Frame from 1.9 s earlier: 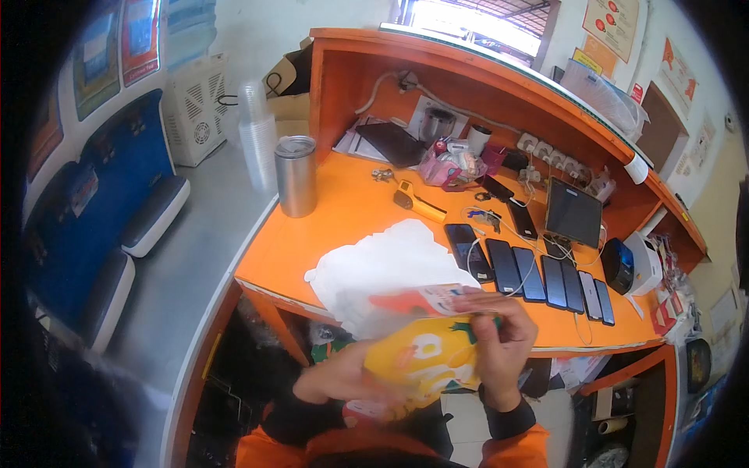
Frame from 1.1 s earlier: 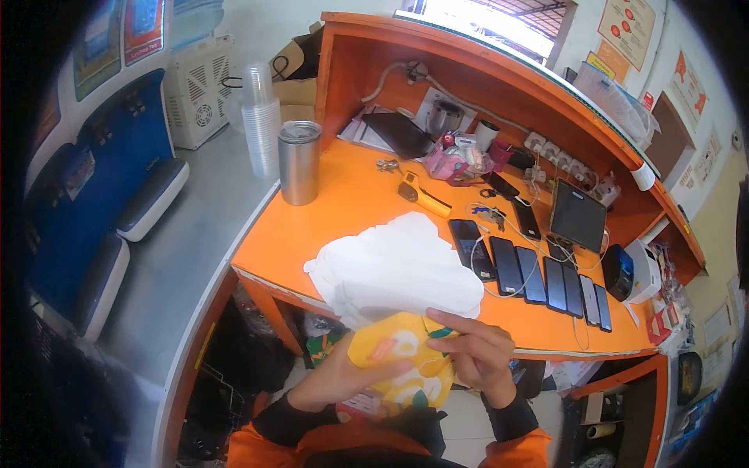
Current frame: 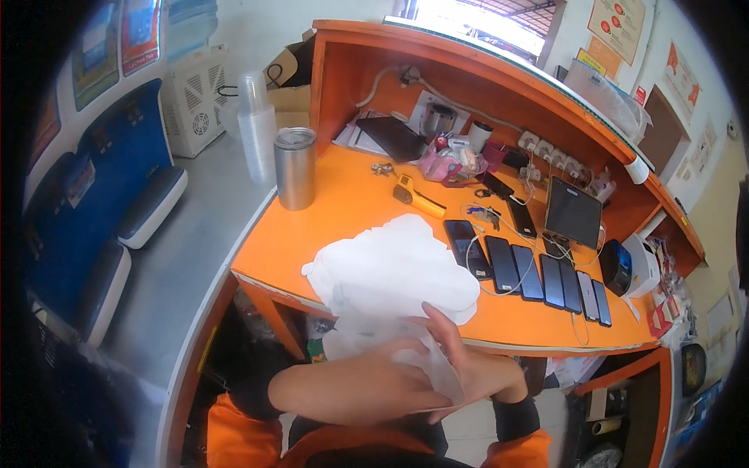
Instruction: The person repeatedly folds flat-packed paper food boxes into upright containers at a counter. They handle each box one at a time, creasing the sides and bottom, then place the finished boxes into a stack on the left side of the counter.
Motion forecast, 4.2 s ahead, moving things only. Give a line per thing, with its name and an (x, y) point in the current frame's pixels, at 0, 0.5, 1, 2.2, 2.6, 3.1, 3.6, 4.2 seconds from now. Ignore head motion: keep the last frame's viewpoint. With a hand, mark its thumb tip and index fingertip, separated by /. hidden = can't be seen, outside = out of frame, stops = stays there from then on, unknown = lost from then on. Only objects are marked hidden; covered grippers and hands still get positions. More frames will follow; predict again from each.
colorful printed paper food box: (392, 349) (426, 378) (427, 330) (429, 321) (413, 383) (427, 392) (192, 260) (194, 266)
left hand: (411, 415)/(449, 400) (385, 401)/(384, 312) (392, 372)/(379, 284) (406, 367)/(374, 292) (372, 323)/(389, 307) (391, 367)/(389, 328) (212, 276)/(165, 281) (393, 328)/(399, 286)
right hand: (435, 427)/(426, 306) (496, 320)/(444, 323) (436, 385)/(497, 327) (426, 382)/(416, 374) (431, 384)/(463, 306) (428, 361)/(432, 329) (389, 369)/(400, 322) (423, 317)/(425, 303)

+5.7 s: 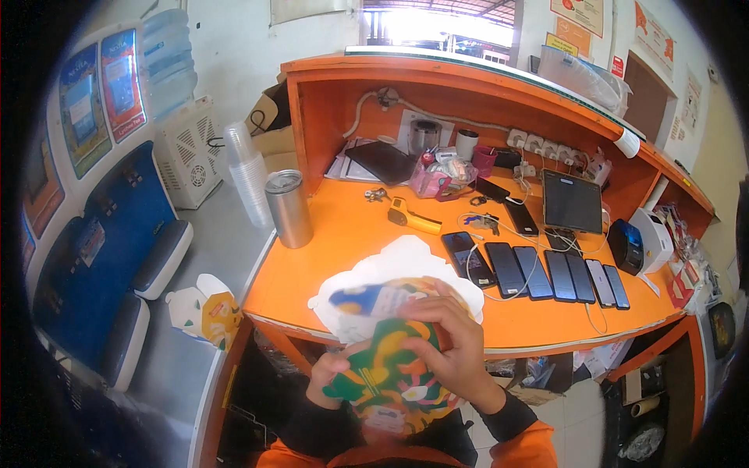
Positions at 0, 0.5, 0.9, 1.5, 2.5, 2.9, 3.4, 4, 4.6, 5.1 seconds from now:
colorful printed paper food box: (392, 345) (392, 350) (399, 362) (396, 354) (444, 266) (407, 331) (379, 313) (381, 317) (396, 336) (371, 290)
left hand: (335, 356)/(385, 323) (369, 341)/(373, 315) (388, 349)/(391, 324) (380, 347)/(384, 317) (418, 374)/(420, 351) (389, 398)/(410, 354) (388, 363)/(389, 347) (390, 369)/(390, 351) (366, 369)/(398, 353) (383, 381)/(397, 348)
right hand: (400, 344)/(406, 316) (428, 323)/(422, 303) (447, 333)/(433, 339) (437, 355)/(446, 304) (417, 357)/(424, 316) (437, 382)/(435, 373) (424, 367)/(436, 357) (422, 353)/(441, 340) (442, 348)/(449, 296) (473, 342)/(458, 303)

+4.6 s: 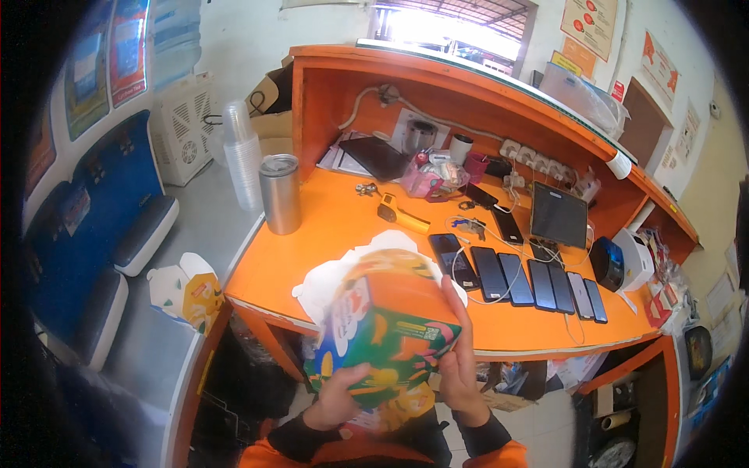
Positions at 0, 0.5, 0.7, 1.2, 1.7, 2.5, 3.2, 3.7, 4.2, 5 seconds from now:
colorful printed paper food box: (384, 330) (363, 281) (391, 305) (395, 316) (374, 344) (366, 336) (370, 340) (368, 348) (388, 340) (389, 363)
left hand: (354, 362)/(386, 347) (371, 375)/(384, 343) (371, 391)/(388, 363) (391, 392)/(402, 368) (368, 387)/(391, 354) (363, 360)/(361, 337) (344, 356)/(354, 328) (369, 383)/(376, 360) (404, 393)/(405, 366) (395, 368)/(397, 344)
right hand: (433, 344)/(442, 293) (466, 339)/(451, 301) (421, 365)/(433, 302) (400, 369)/(406, 314) (406, 373)/(405, 353) (402, 369)/(414, 363) (399, 378)/(413, 362) (412, 368)/(423, 342) (390, 381)/(383, 345) (436, 355)/(423, 347)

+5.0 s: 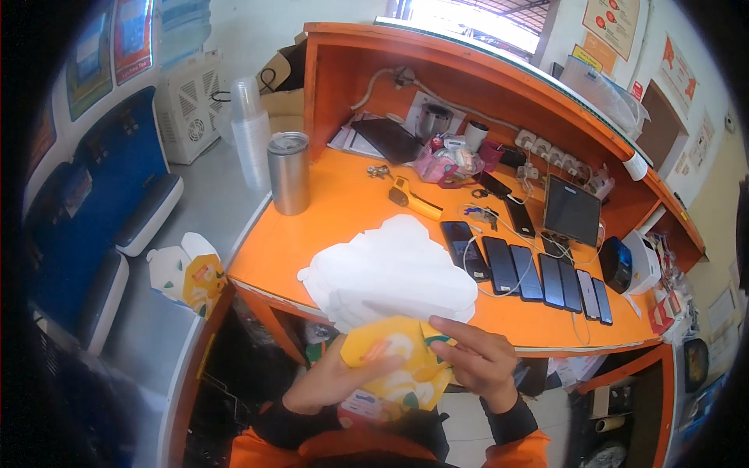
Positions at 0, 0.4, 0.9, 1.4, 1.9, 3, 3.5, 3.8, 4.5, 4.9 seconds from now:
colorful printed paper food box: (396, 357) (385, 355) (389, 371) (220, 267) (151, 233) (145, 248) (154, 261) stops
left hand: (402, 362)/(405, 336) (395, 355)/(397, 331) (394, 381)/(399, 360) (254, 327)/(270, 308) (175, 246)/(175, 231) (167, 218)/(158, 209) (229, 234)/(204, 188) (387, 362)/(396, 319) (384, 318)/(384, 306) (355, 293)/(345, 274)
right hand: (445, 349)/(433, 342) (432, 361)/(423, 335) (427, 365)/(409, 336) (433, 358)/(454, 293) (422, 349)/(440, 297) (414, 350)/(423, 302) (415, 354)/(418, 315) (410, 360)/(403, 327) (428, 324)/(431, 299) (471, 299)/(481, 290)

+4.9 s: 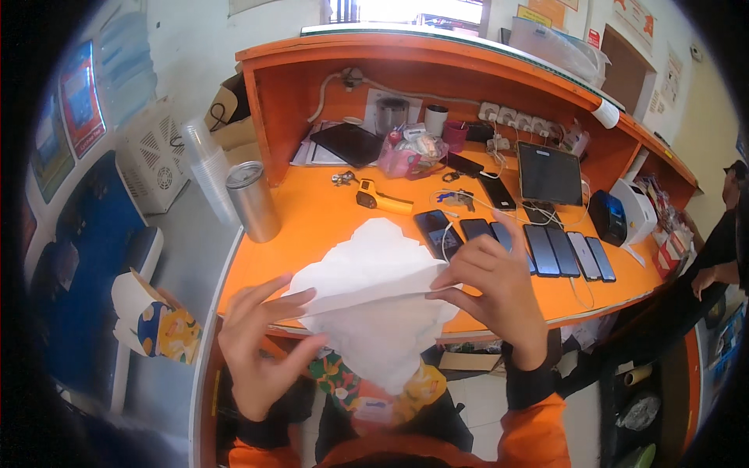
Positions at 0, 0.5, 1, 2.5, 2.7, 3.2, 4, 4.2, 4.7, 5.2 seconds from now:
colorful printed paper food box: (374, 292) (434, 243) (403, 308) (410, 330) (455, 265) (437, 263) (351, 324) (347, 299) (340, 307) (351, 324)
left hand: (310, 315)/(300, 298) (387, 321)/(394, 301) (352, 367)/(383, 317) (415, 351)/(411, 305) (416, 367)/(408, 323) (408, 382)/(425, 353) (346, 362)/(334, 321) (358, 353)/(358, 347) (364, 366)/(367, 351) (359, 392)/(363, 370)
right hand: (444, 296)/(450, 286) (401, 313)/(404, 234) (415, 315)/(416, 299) (453, 310)/(444, 285) (499, 250)/(499, 222) (411, 367)/(405, 303) (425, 370)/(438, 358) (425, 356)/(441, 344) (422, 352)/(439, 349) (415, 378)/(426, 354)

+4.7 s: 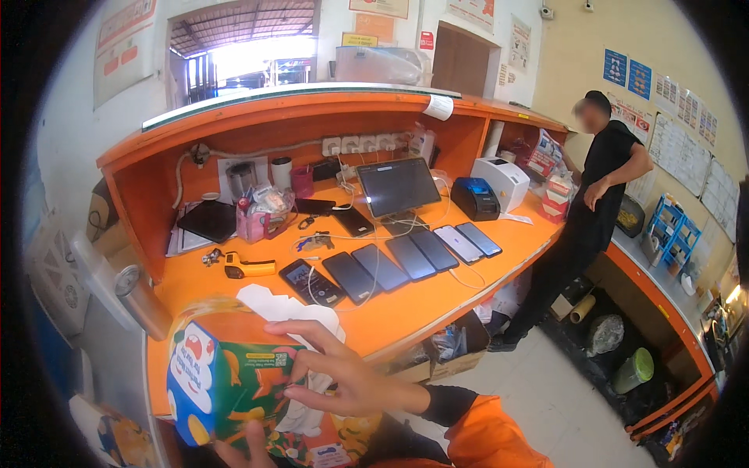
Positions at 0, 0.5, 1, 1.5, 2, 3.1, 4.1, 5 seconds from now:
colorful printed paper food box: (232, 377) (249, 389) (252, 399) (248, 399) (271, 370) (274, 397) (268, 397) (246, 390)
left hand: (258, 419)/(257, 407) (273, 444)/(270, 424) (255, 451)/(264, 425) (261, 447)/(268, 415) (273, 417)/(277, 385) (260, 406)/(252, 382) (250, 436)/(248, 402) (293, 436)/(275, 414)
right hand: (293, 394)/(306, 387) (300, 418)/(300, 395) (306, 444)/(291, 410) (314, 409)/(305, 385) (313, 397)/(288, 365) (312, 404)/(314, 394) (305, 416)/(309, 404) (312, 403)/(310, 389)

